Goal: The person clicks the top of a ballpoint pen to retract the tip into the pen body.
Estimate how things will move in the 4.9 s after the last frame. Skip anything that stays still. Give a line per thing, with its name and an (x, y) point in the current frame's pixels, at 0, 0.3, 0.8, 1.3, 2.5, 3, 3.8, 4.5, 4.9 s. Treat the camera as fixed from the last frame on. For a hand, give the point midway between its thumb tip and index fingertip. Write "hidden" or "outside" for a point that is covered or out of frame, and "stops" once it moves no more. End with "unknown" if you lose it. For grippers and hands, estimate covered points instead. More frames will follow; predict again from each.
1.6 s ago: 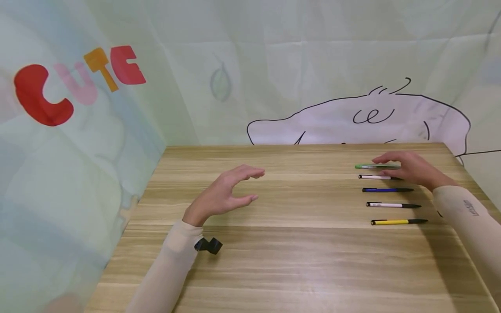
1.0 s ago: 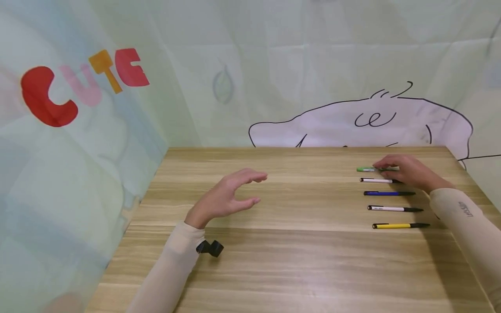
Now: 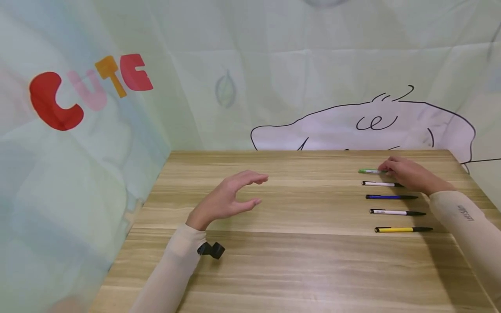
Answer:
green and clear ballpoint pen: (382, 172) (383, 172) (385, 166) (388, 163) (384, 166) (375, 168) (365, 169) (356, 169) (351, 168)
left hand: (255, 190) (253, 189) (252, 187) (253, 185) (255, 177) (263, 168) (285, 160) (299, 157) (311, 157)
right hand: (371, 173) (372, 172) (373, 169) (373, 165) (369, 167) (360, 169) (350, 172) (342, 172) (337, 171)

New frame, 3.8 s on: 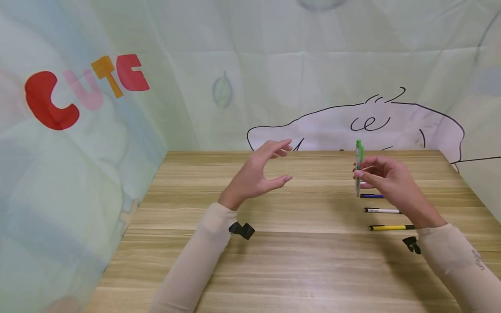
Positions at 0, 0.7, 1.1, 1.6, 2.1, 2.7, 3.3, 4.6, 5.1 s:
green and clear ballpoint pen: (359, 168) (350, 168) (345, 167) (342, 166) (335, 166) stops
left hand: (281, 159) (294, 156) (306, 156) (317, 158) (322, 158) (324, 158) (325, 160) (325, 163) (319, 159)
right hand: (345, 171) (337, 171) (332, 170) (328, 169) (322, 169) stops

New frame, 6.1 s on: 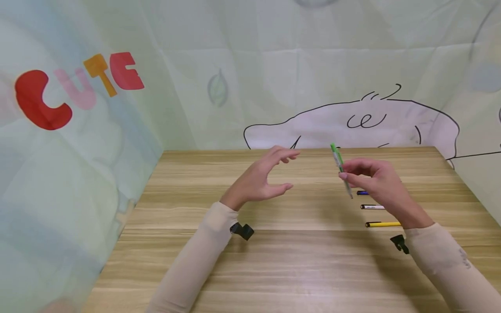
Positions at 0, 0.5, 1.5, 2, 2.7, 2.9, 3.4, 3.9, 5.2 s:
green and clear ballpoint pen: (342, 171) (353, 169) (370, 159) (374, 160) (374, 162) (374, 163) (376, 167) (376, 167) (370, 167)
left hand: (286, 170) (271, 175) (248, 183) (241, 185) (240, 186) (239, 186) (238, 187) (238, 187) (248, 180)
right hand: (330, 174) (340, 170) (358, 162) (361, 163) (363, 166) (363, 167) (364, 173) (364, 173) (365, 178)

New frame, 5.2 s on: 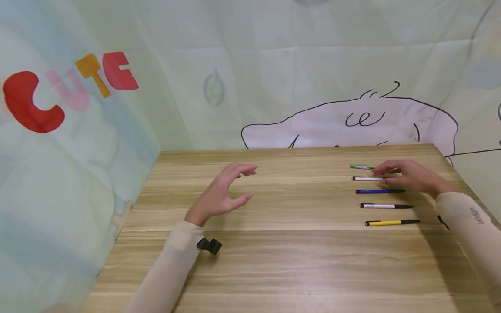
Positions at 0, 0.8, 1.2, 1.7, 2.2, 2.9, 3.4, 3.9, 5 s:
white ballpoint pen with black grip: (376, 179) (376, 179) (377, 179) (378, 177) (378, 171) (371, 169) (367, 167) (364, 166) (357, 165)
left hand: (245, 181) (252, 180) (257, 179) (260, 178) (262, 177) (270, 175) (279, 170) (290, 167) (306, 164)
right hand: (364, 177) (362, 180) (363, 179) (365, 178) (363, 173) (360, 172) (354, 171) (349, 170) (343, 169)

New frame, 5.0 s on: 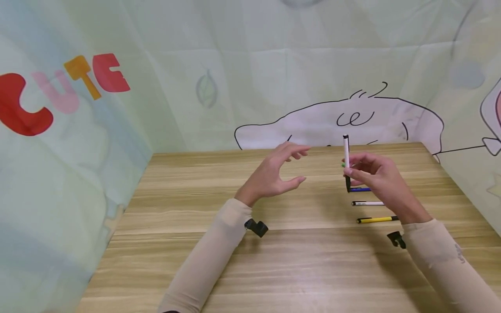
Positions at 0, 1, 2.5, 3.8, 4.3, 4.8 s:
white ballpoint pen with black grip: (347, 163) (338, 164) (325, 165) (320, 166) (330, 167) (346, 166)
left hand: (297, 164) (311, 160) (316, 158) (308, 154) (287, 158) (263, 173)
right hand: (334, 168) (326, 169) (311, 168) (308, 169) (317, 171) (332, 170)

